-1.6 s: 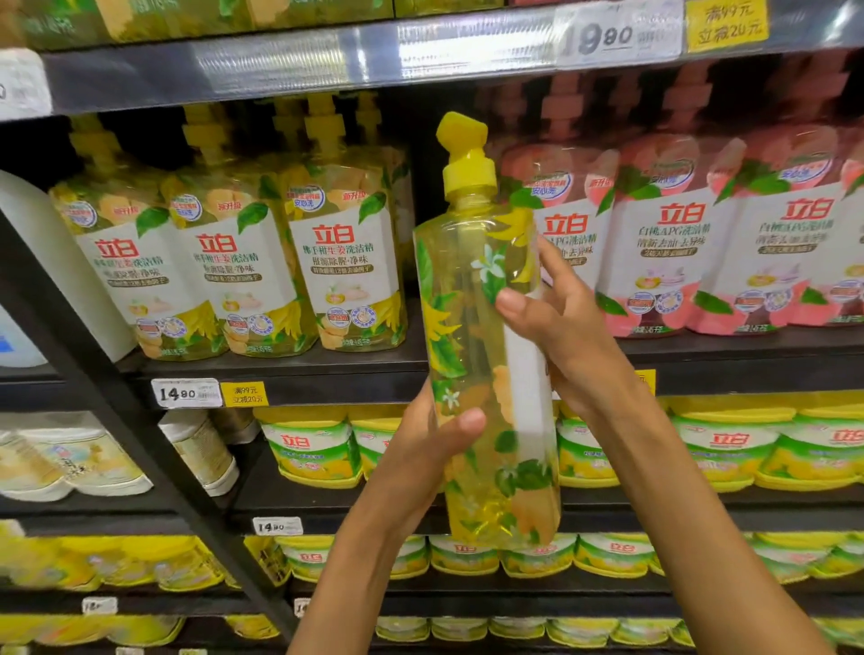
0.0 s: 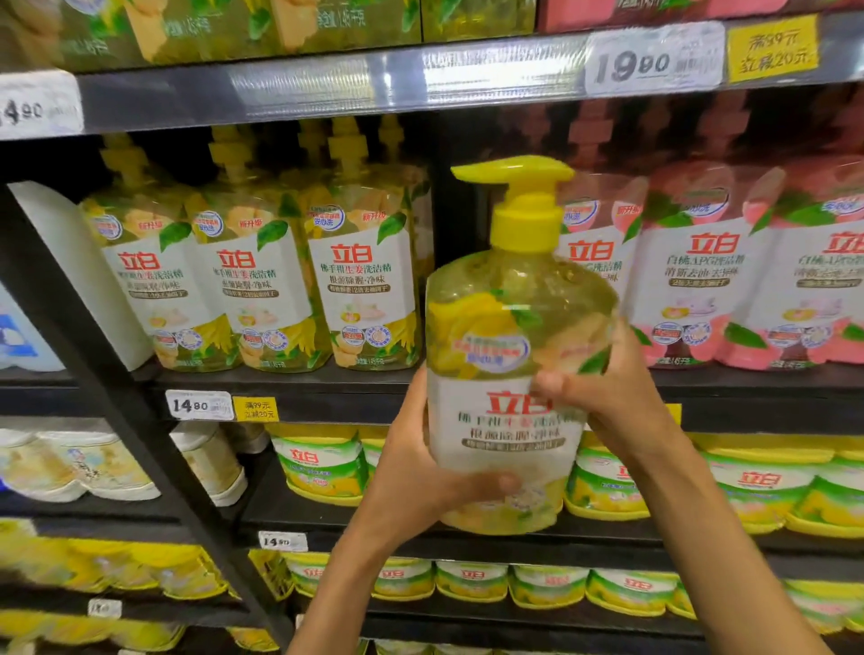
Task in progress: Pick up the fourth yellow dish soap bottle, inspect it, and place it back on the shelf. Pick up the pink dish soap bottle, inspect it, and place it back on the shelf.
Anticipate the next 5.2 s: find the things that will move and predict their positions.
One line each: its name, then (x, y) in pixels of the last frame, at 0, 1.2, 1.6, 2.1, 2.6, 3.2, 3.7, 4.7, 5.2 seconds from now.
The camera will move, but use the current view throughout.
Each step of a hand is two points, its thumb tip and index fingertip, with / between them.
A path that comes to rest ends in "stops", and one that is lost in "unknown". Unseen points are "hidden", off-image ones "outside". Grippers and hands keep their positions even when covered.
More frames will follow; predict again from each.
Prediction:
yellow dish soap pump bottle: (510, 378) (504, 380) (482, 352) (463, 294) (461, 280) (462, 273) (460, 262) (468, 263) (468, 263)
pink peach dish soap pump bottle: (594, 236) (594, 236) (594, 236) (594, 236) (594, 236) (594, 236) (594, 236) (595, 263) (598, 266)
left hand: (520, 479)/(474, 374) (438, 353)/(472, 350) (464, 371)/(464, 336) (440, 308)/(442, 290) (442, 307)/(431, 281) (463, 351)/(411, 298) (459, 342)/(414, 298) (559, 327)/(522, 281) (561, 323)/(526, 279)
right hand: (530, 396)/(527, 314) (509, 300)/(481, 299) (495, 276)/(507, 230) (470, 234)/(510, 203) (470, 232)/(521, 189) (477, 238)/(536, 197) (471, 268)/(519, 217) (555, 227)/(616, 179) (566, 228)/(628, 175)

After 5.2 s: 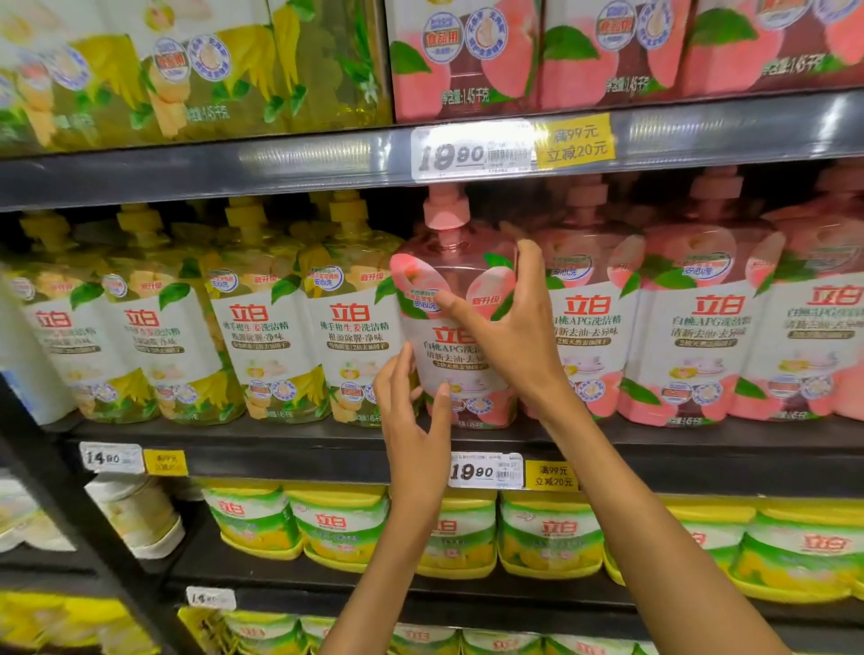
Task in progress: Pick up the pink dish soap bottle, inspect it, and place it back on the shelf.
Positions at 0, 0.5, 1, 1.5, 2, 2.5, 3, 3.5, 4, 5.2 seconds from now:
pink peach dish soap pump bottle: (456, 331) (464, 378) (450, 443) (453, 455) (455, 462) (466, 447) (477, 455) (477, 451) (484, 467) (496, 461)
left hand: (444, 381)/(411, 338) (440, 423)/(435, 394) (421, 481)/(437, 456) (414, 472)/(445, 449) (398, 444)/(462, 443) (435, 496)/(464, 446) (403, 453)/(465, 448) (478, 543)/(440, 434) (473, 584)/(439, 471) (429, 449)/(495, 458)
right hand: (433, 293)/(502, 241) (467, 260)/(492, 259) (481, 326)/(461, 325) (453, 347)/(491, 307) (482, 343)/(432, 351) (525, 318)/(511, 289) (512, 351)/(513, 322) (484, 475)/(489, 373) (486, 559)/(487, 392) (556, 359)/(524, 374)

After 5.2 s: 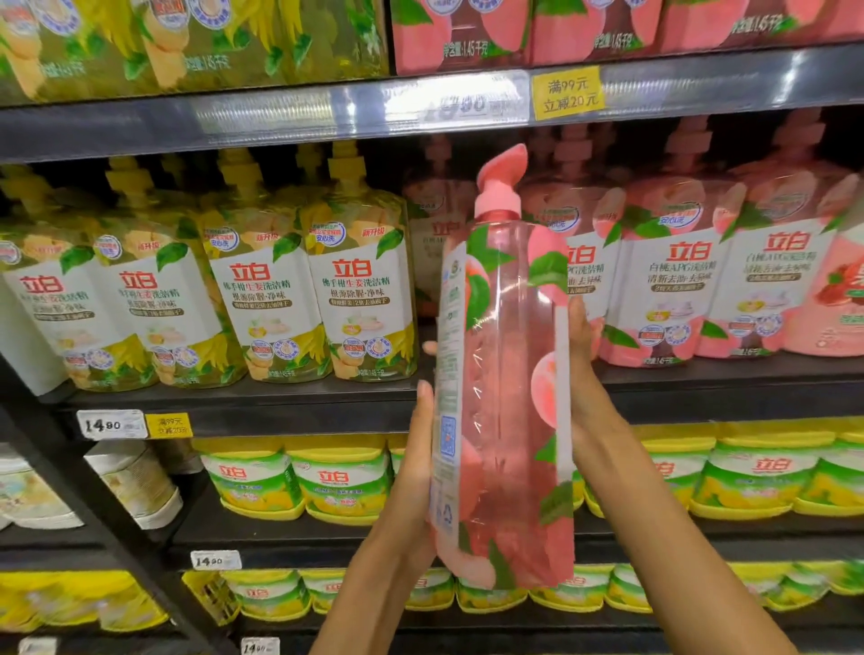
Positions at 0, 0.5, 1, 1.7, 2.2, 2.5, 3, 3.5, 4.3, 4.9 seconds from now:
pink peach dish soap pump bottle: (504, 385) (486, 411) (495, 411) (509, 399) (523, 359) (530, 354) (533, 360) (479, 323) (470, 292) (457, 283)
right hand: (553, 296)/(526, 309) (515, 320)/(486, 310) (495, 321)/(471, 332) (510, 310)/(486, 324) (570, 299)/(532, 251) (559, 383)/(555, 249) (571, 372)/(579, 287) (482, 264)/(497, 246) (473, 249)/(517, 189) (459, 278)/(511, 201)

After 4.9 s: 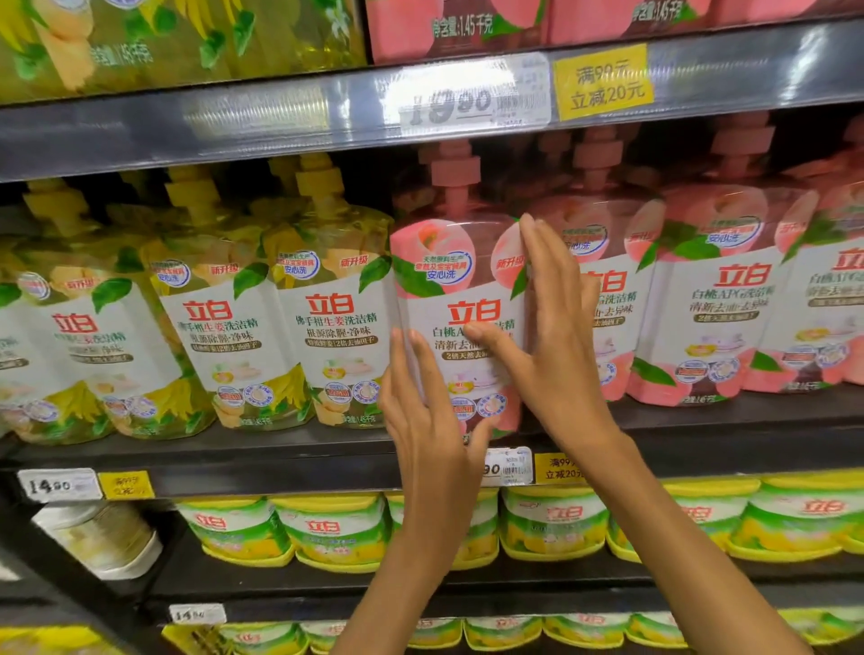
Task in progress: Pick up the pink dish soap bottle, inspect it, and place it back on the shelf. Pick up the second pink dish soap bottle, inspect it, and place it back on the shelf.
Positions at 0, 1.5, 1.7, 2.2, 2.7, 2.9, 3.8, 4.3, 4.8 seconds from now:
pink peach dish soap pump bottle: (605, 284) (603, 310) (603, 315) (594, 309) (638, 383) (674, 415) (858, 518) (836, 527) (852, 551)
left hand: (494, 415)/(415, 336) (594, 400)/(541, 318) (585, 399)/(534, 318) (579, 407)/(528, 336) (626, 461)/(572, 379) (649, 499)/(603, 417) (683, 493)/(779, 524) (732, 515)/(712, 490) (728, 502)/(745, 551)
right hand: (460, 317)/(524, 221) (583, 261)/(658, 196) (574, 266)/(652, 231) (574, 245)/(650, 196) (685, 253)/(652, 264) (764, 236)/(670, 283) outside/(738, 318) (812, 375)/(719, 327) (800, 383)/(745, 376)

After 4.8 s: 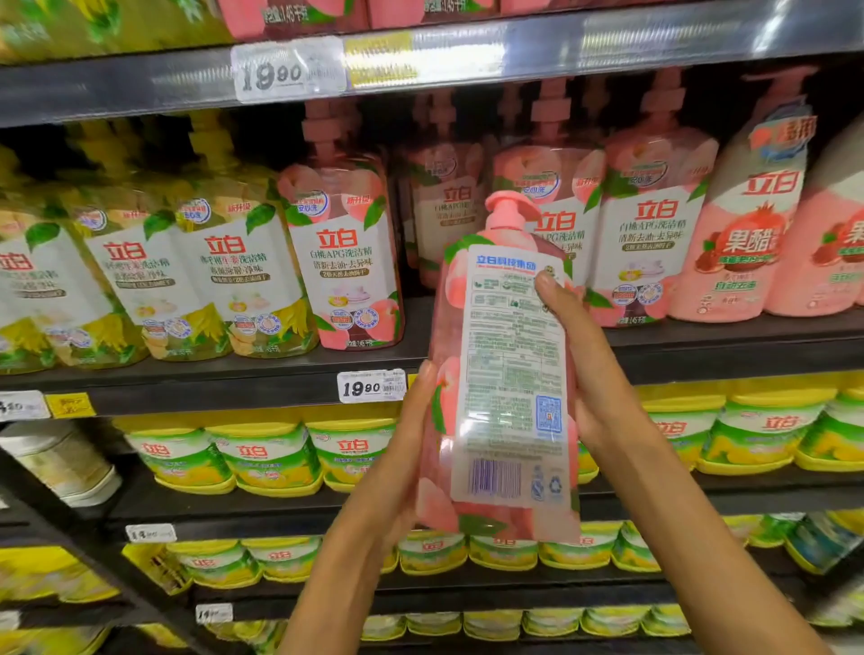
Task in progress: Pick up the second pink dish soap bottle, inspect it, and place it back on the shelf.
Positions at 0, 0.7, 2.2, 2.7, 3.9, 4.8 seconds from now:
pink peach dish soap pump bottle: (502, 378) (520, 371) (498, 336) (522, 339) (500, 367) (479, 344)
left hand: (472, 370)/(480, 403) (519, 475)/(474, 389) (448, 363)/(487, 360) (512, 447)/(471, 347) (449, 378)/(480, 385) (452, 359)/(481, 352)
right hand: (532, 288)/(497, 284) (538, 436)/(514, 310) (580, 239)/(509, 235) (541, 350)/(525, 274) (521, 285)/(491, 272) (488, 286)/(524, 210)

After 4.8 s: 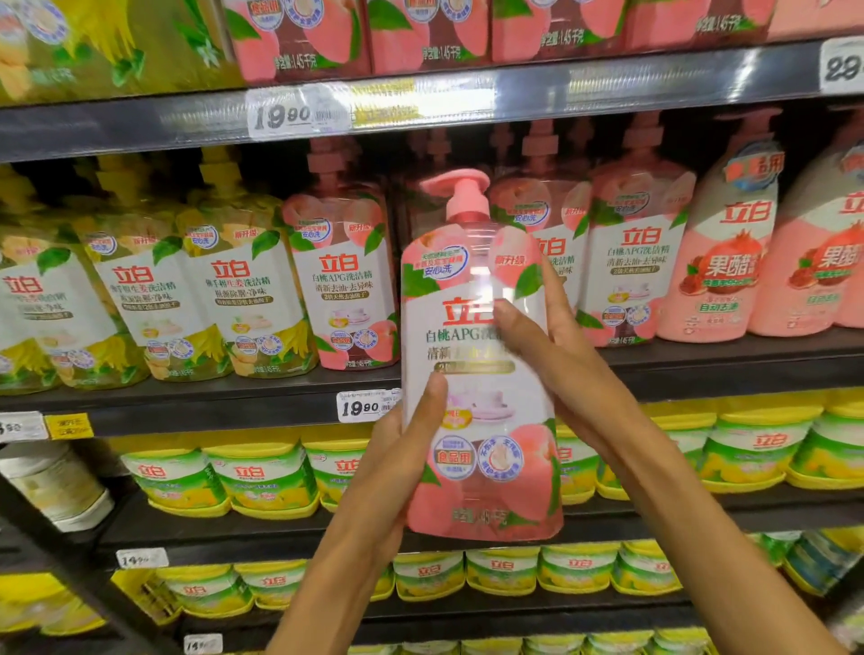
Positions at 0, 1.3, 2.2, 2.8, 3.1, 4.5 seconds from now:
pink peach dish soap pump bottle: (478, 365) (488, 354) (508, 339) (492, 358) (508, 344) (463, 287)
left hand: (453, 379)/(479, 372) (462, 407)/(419, 352) (506, 452)/(450, 352) (518, 459)/(476, 382) (470, 425)/(494, 390) (436, 324)/(442, 312)
right hand: (486, 310)/(518, 238) (479, 360)/(493, 279) (465, 325)/(558, 213) (524, 264)/(499, 249) (566, 261)/(512, 266) (468, 227)/(480, 216)

